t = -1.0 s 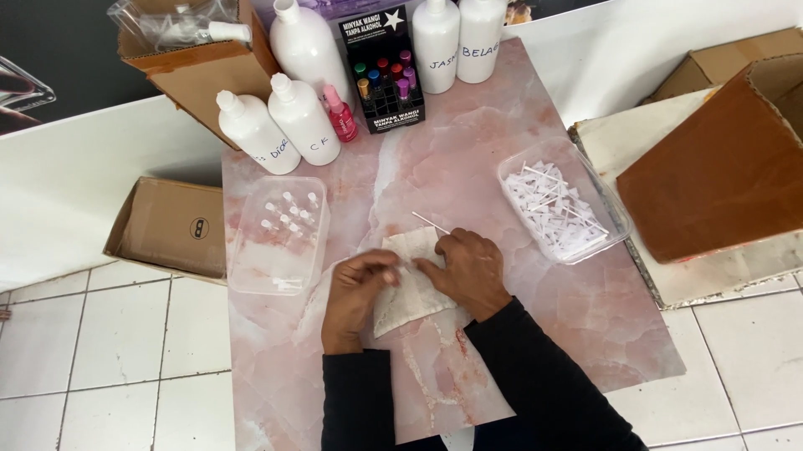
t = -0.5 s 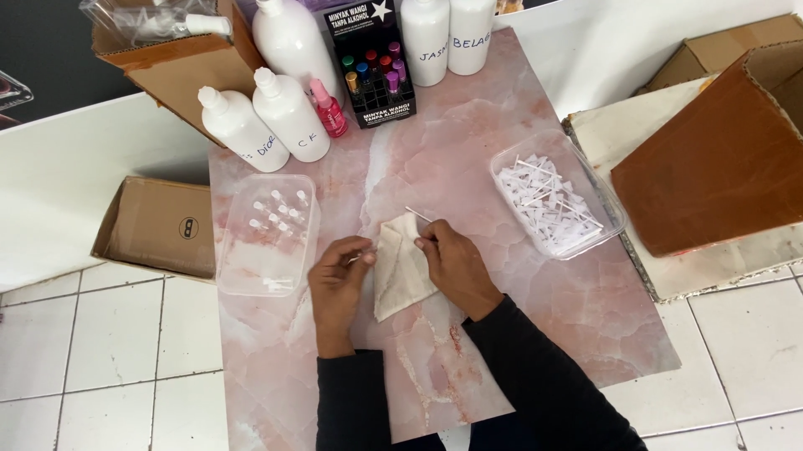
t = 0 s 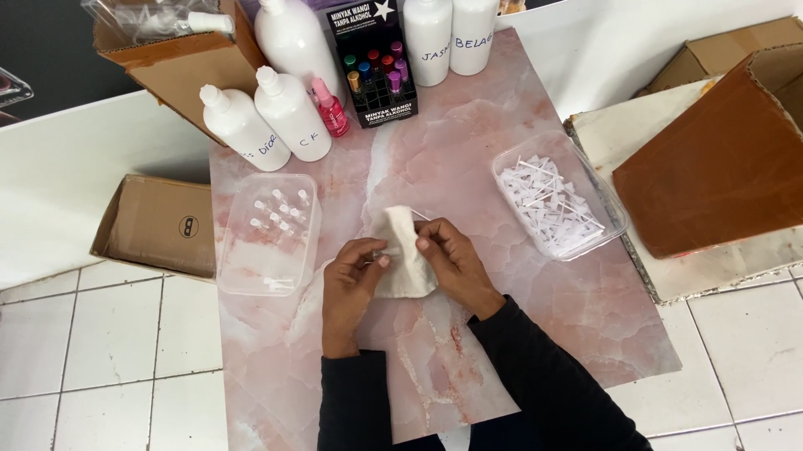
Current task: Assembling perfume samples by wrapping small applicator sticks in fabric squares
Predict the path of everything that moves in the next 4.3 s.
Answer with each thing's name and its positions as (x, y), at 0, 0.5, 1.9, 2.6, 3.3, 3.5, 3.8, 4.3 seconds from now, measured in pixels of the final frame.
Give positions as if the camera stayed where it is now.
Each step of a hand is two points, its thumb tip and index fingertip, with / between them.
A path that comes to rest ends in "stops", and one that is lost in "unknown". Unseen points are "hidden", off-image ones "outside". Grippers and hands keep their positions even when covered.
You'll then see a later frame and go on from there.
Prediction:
cream fabric square: (404, 254) (382, 262) (405, 257) (397, 261) (411, 251) (404, 246) (394, 250) (430, 235)
small clear sample vial: (376, 256) hidden (390, 261) (393, 265) (397, 270) (392, 263) (384, 253) (370, 234)
left hand: (388, 258)/(386, 243) (383, 249)/(385, 250) (401, 265)/(389, 251) (394, 274)/(392, 254) (406, 274)/(397, 256) (405, 273)/(397, 257) (405, 275)/(400, 257) (372, 237)/(358, 220)
right hand: (421, 237)/(417, 241) (393, 263)/(384, 251) (408, 251)/(403, 258) (407, 264)/(411, 271) (431, 256)/(415, 263) (426, 263)/(407, 259) (407, 261)/(401, 255) (460, 203)/(445, 207)

